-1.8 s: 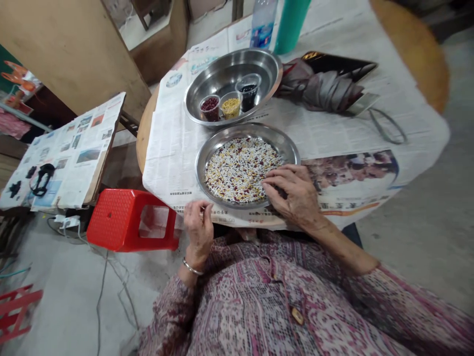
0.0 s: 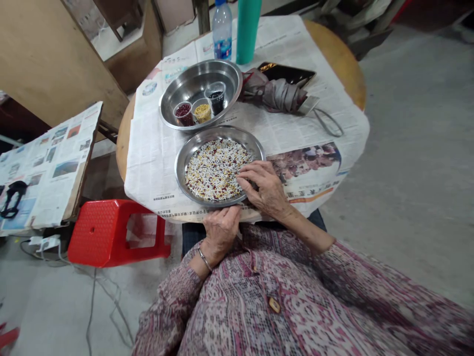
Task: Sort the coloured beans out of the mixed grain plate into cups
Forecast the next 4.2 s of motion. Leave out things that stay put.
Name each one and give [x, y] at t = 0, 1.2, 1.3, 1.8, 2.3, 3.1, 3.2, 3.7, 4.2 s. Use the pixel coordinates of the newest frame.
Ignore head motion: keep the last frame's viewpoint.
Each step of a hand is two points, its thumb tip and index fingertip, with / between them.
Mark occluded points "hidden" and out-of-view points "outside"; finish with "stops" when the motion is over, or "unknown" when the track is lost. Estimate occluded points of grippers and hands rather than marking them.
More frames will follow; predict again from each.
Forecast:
left hand: [237, 211]/[239, 212] [211, 153]/[209, 149] [210, 154]/[203, 149] [228, 175]/[232, 172] [229, 175]/[235, 171] [221, 170]/[227, 166] [221, 175]/[229, 173] [215, 189]/[226, 183] [223, 168]/[230, 168]
right hand: [239, 179]/[235, 181] [240, 178]/[233, 178] [240, 178]/[232, 178] [242, 178]/[233, 174] [244, 176]/[235, 168] stops

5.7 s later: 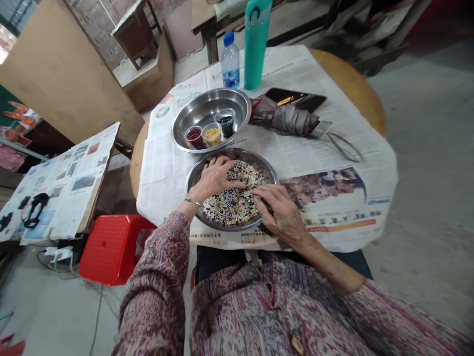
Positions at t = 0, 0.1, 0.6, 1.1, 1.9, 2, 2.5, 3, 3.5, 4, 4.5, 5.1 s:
left hand: [240, 182]/[238, 165] [239, 187]/[237, 170] [208, 195]/[206, 198] [205, 193]/[203, 189] [199, 190]/[203, 188] [197, 190]/[203, 188] stops

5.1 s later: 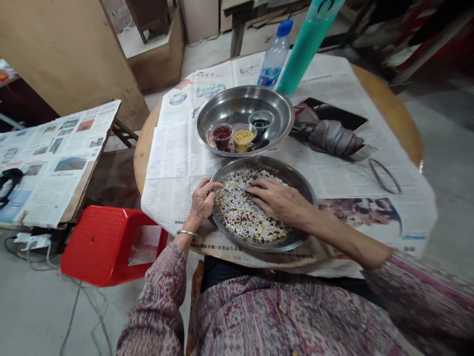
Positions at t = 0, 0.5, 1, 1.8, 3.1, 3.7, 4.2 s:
right hand: [253, 199]/[246, 195] [232, 219]/[230, 220] [240, 190]/[237, 184] [249, 195]/[240, 190] [242, 200]/[235, 201] [273, 193]/[265, 193] [241, 205]/[235, 210]

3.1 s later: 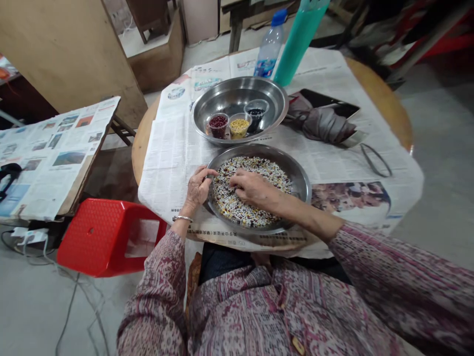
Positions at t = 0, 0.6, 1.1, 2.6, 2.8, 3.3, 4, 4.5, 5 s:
right hand: [236, 188]/[230, 189] [268, 180]/[259, 181] [236, 192]/[230, 198] [242, 181]/[232, 181] [251, 186]/[236, 188] [247, 182]/[235, 182] [236, 197]/[225, 200] [243, 185]/[238, 187] [245, 199]/[235, 202]

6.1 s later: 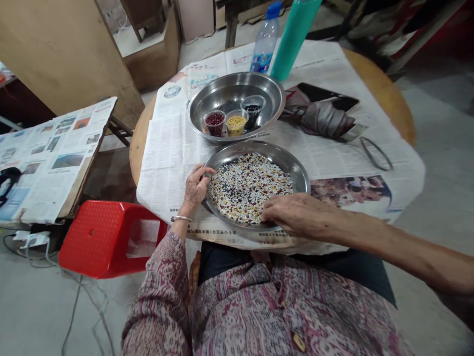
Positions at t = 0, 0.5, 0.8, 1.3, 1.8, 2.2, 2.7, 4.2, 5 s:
left hand: [206, 177]/[215, 176] [206, 178]/[215, 176] [206, 178]/[214, 176] [207, 178]/[214, 176] [205, 177]/[213, 176] [207, 177]/[214, 176] [206, 177]/[213, 175] [241, 176]/[244, 176] [233, 175]/[241, 174]

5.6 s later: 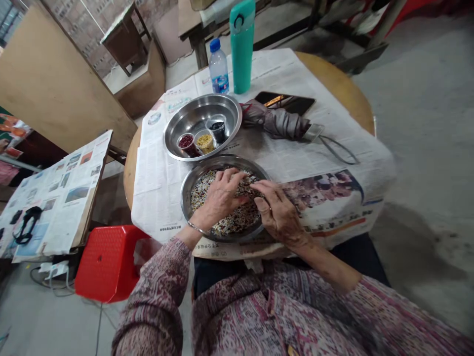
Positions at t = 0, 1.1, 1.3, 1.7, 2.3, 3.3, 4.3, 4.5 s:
left hand: [243, 196]/[247, 178] [239, 188]/[243, 183] [212, 181]/[213, 178] [238, 209]/[240, 200] [222, 205]/[228, 205] [221, 183]/[210, 173] [251, 198]/[253, 195] [226, 205]/[233, 208]

